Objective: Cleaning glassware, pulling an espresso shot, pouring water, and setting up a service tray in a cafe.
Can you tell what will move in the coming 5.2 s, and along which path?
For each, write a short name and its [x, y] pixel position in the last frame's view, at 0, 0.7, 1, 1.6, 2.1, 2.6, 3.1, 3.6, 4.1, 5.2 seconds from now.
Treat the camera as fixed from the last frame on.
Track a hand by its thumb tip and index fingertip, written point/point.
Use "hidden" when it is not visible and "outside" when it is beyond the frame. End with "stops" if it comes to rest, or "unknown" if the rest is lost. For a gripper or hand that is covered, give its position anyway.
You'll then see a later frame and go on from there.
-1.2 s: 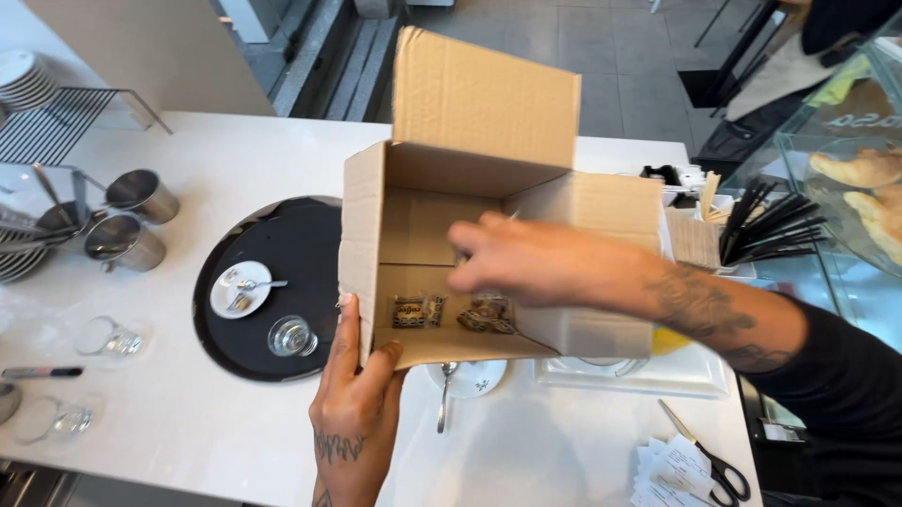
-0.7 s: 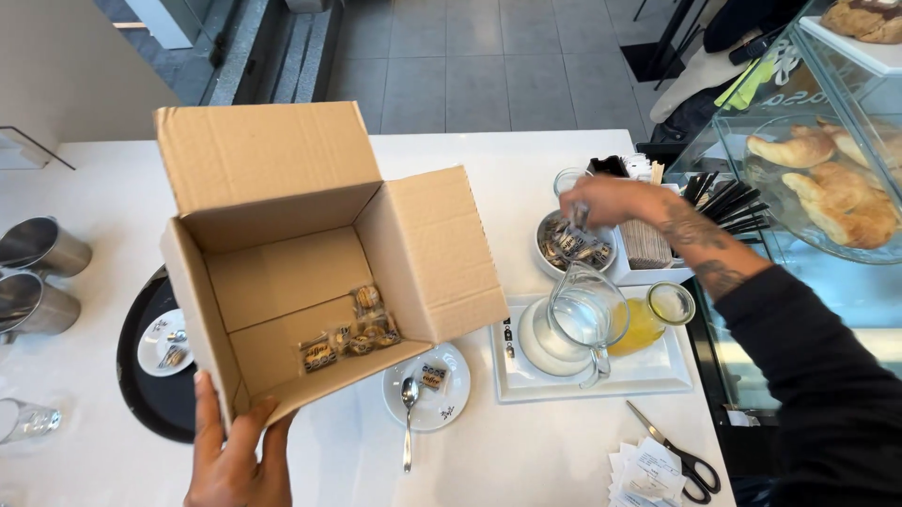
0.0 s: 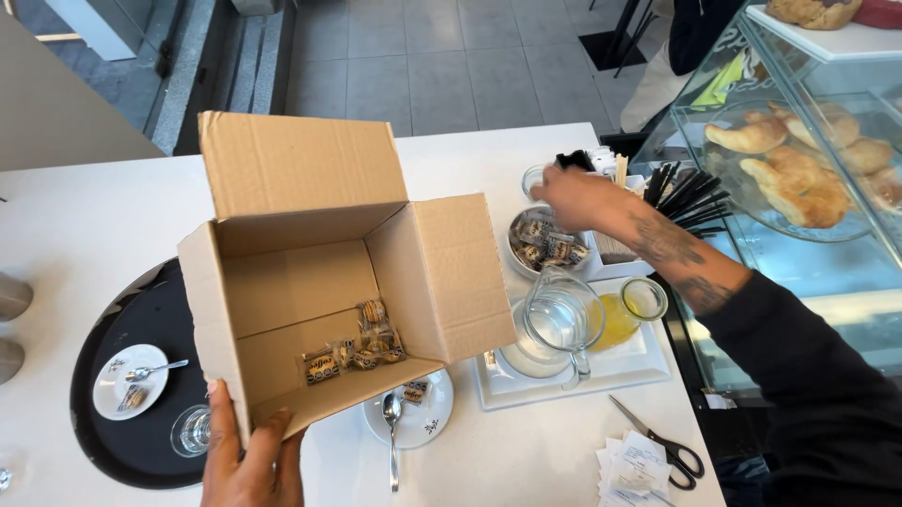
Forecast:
open cardboard box: [317, 289] [359, 357] [342, 379] [350, 312] [305, 286] [306, 291] [301, 301] [292, 314] [279, 321] [285, 333]
bunch of wrapped biscuits: [358, 348] [340, 386] [350, 403] [385, 307] [550, 179] [550, 232] stops
left hand: [307, 428]/[286, 413] outside outside [316, 466]/[304, 453] [295, 421]/[275, 407] [296, 423]/[275, 413] [295, 434]/[273, 424] [291, 448]/[264, 442] [282, 464]/[260, 456] [276, 476]/[256, 458]
right hand: [561, 233]/[525, 205] [393, 432]/[333, 442] [388, 440]/[373, 441] [444, 335]/[417, 337] [570, 209]/[547, 191] [570, 245]/[549, 226] [572, 248]/[549, 225] [565, 235]/[543, 206] [540, 190]/[548, 177] [572, 304]/[577, 308]

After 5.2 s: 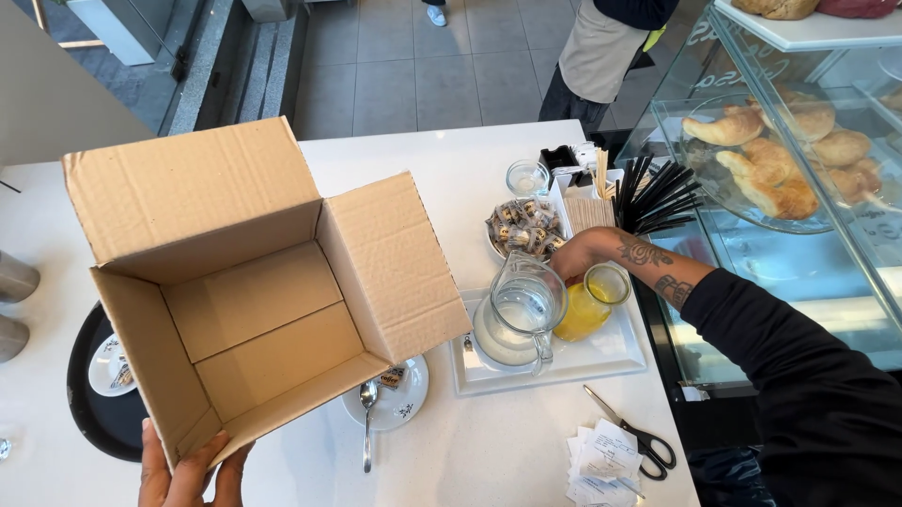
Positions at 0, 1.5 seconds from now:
open cardboard box: [254, 310] outside
right hand: [548, 293]/[554, 298] outside

